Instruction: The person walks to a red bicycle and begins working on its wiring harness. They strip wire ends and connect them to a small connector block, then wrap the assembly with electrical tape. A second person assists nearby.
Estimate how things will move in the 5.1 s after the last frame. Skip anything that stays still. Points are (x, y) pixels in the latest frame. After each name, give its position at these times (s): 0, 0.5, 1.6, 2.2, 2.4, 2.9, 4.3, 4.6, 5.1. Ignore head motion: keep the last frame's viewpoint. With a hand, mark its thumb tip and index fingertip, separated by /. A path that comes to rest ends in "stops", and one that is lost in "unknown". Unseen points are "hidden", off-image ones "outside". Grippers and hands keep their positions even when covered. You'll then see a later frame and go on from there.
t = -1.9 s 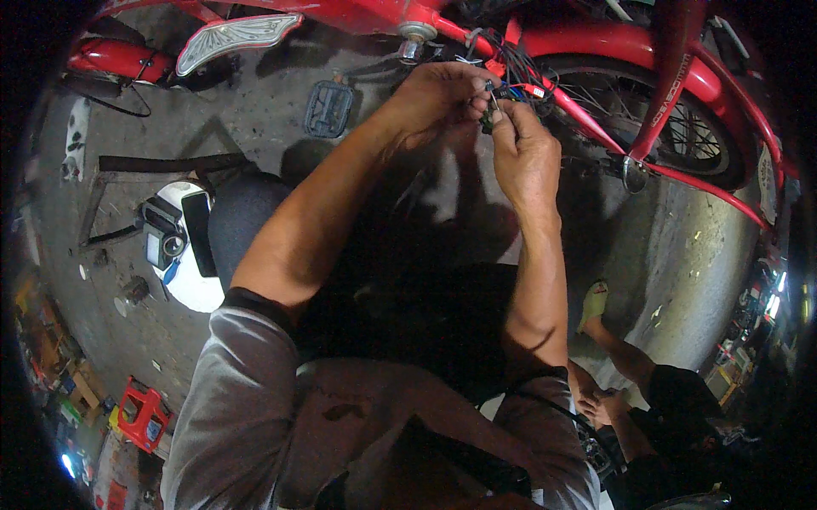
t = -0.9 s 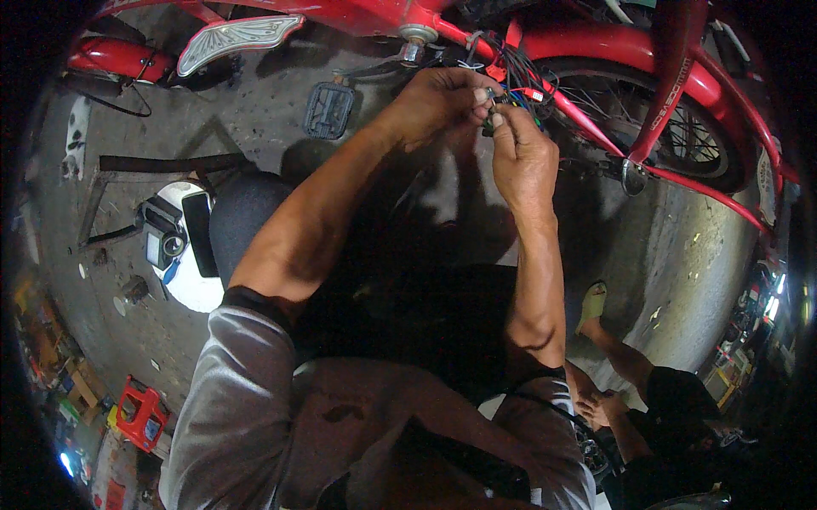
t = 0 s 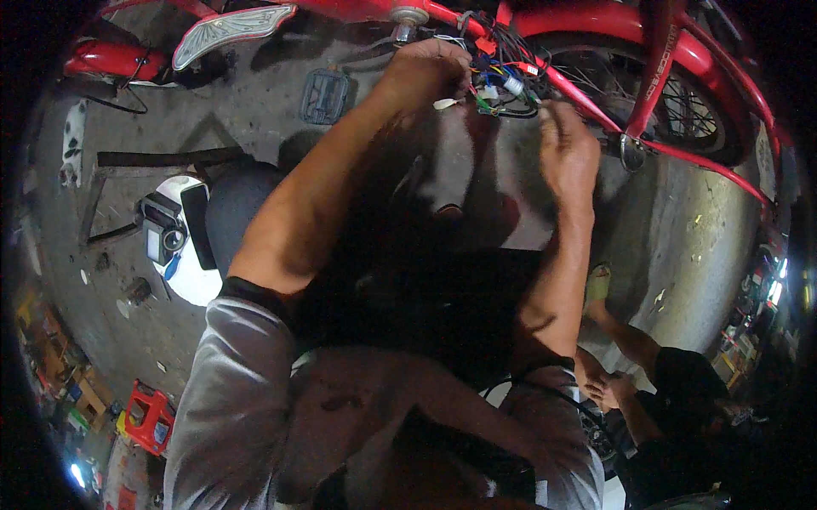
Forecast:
thin metal pick: hidden hidden (509, 164) (516, 166) (515, 165) (515, 157) (526, 144) stops
left hand: (468, 69)/(473, 63) (466, 79)/(468, 81) (493, 104)/(495, 104) (499, 101)/(502, 96) (501, 100)/(504, 96) stops
right hand: (543, 113)/(544, 105) (509, 118)/(503, 117) (521, 118)/(517, 126) (529, 117)/(521, 123) (528, 116)/(519, 122) (531, 112)/(518, 115) stops

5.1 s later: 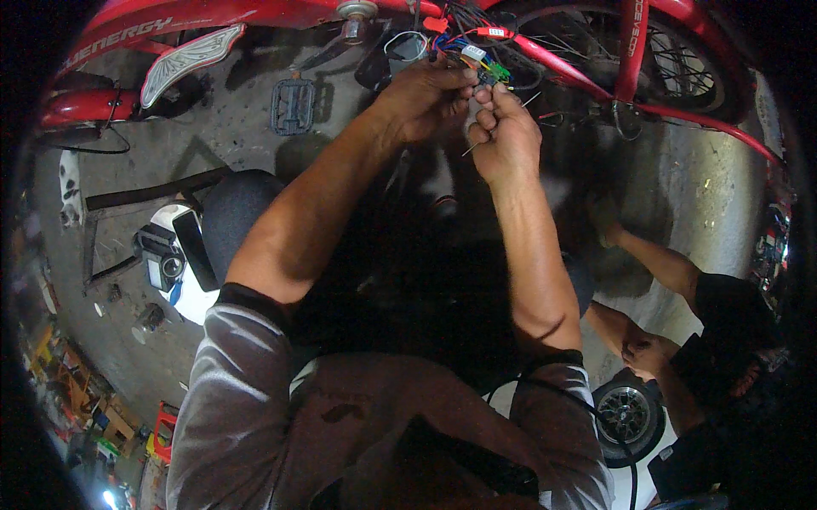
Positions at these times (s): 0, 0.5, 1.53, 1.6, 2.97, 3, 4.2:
thin metal pick: (502, 124) (500, 124) hidden hidden (520, 85) (521, 85) (525, 90)
right hand: (501, 86)/(492, 91) (499, 87)/(493, 89) (499, 83)/(504, 77) (502, 82)/(506, 77) (500, 86)/(498, 85) stops

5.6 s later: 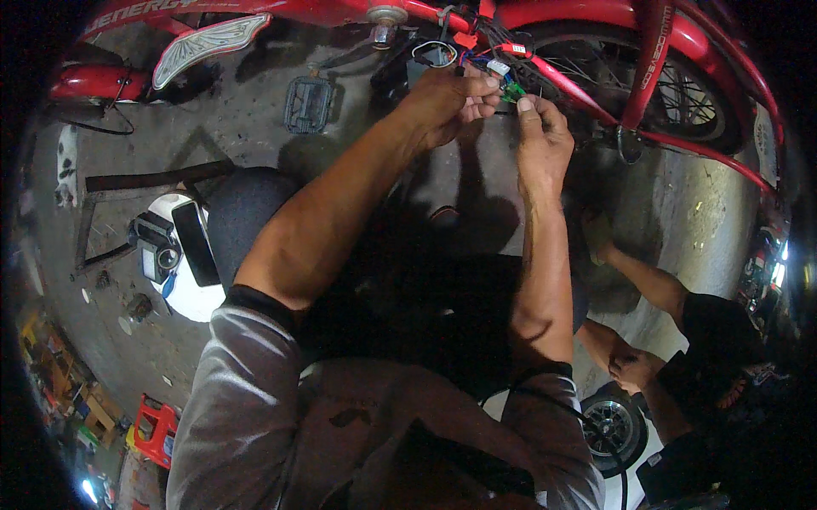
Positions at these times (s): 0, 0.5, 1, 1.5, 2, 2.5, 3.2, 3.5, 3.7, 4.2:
thin metal pick: (540, 102) (532, 103) (533, 105) (531, 106) (529, 107) (527, 113) stops
right hand: (524, 104)/(526, 101) (516, 106)/(509, 115) (514, 107)/(506, 109) (511, 107)/(504, 112) (507, 111)/(507, 108) (504, 108)/(512, 108) stops

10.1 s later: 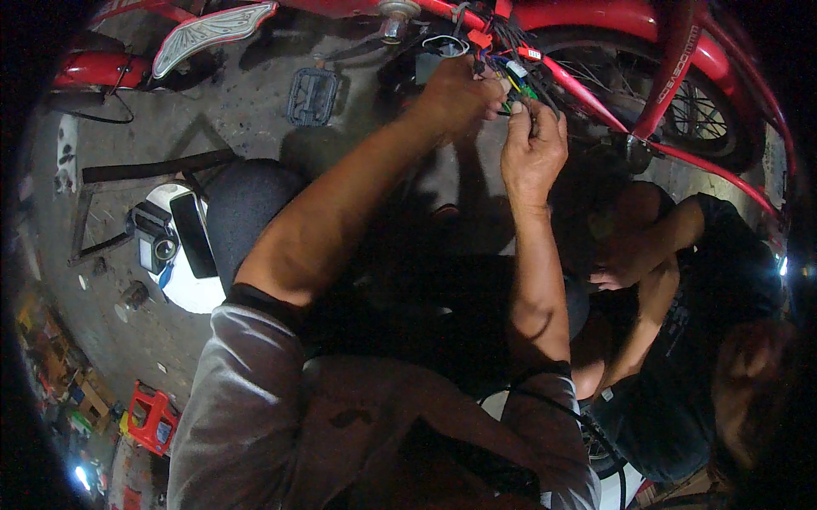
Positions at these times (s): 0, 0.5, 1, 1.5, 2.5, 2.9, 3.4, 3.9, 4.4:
left hand: (506, 88)/(500, 91) (507, 87)/(498, 85) (509, 84)/(500, 89) (517, 74)/(512, 80) (509, 72)/(511, 79) (512, 72)/(509, 79) (509, 71)/(506, 73) stops

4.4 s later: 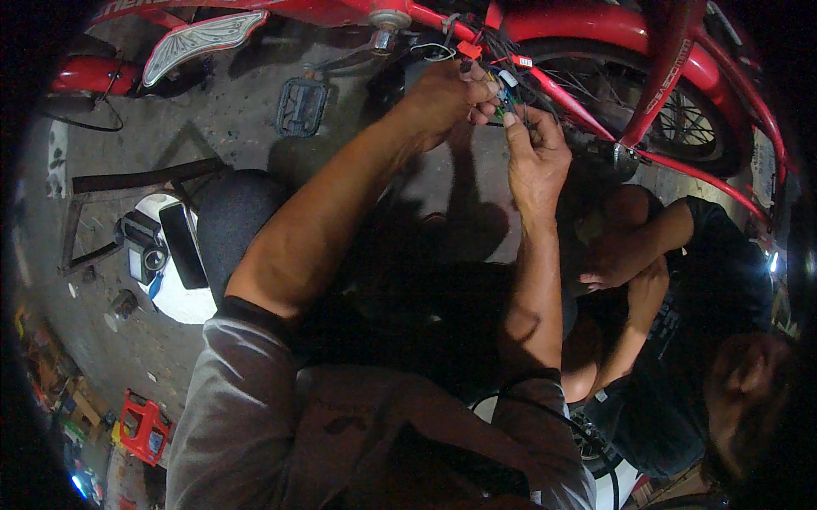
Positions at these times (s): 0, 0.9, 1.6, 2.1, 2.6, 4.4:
multicolored wiring harness with connectors: (506, 91) (507, 94) (506, 91) (507, 92) (505, 95) (488, 116)
thin metal pick: hidden hidden hidden (518, 167) (516, 169) (454, 271)
left hand: (497, 87)/(491, 88) (500, 88)/(494, 92) (498, 86)/(492, 84) (495, 94)/(490, 87) (491, 103)/(488, 95) (432, 297)/(437, 291)
right hand: (511, 120)/(515, 114) (510, 115)/(515, 108) (516, 115)/(511, 111) (516, 116)/(512, 114) (510, 114)/(506, 114) (506, 199)/(487, 197)

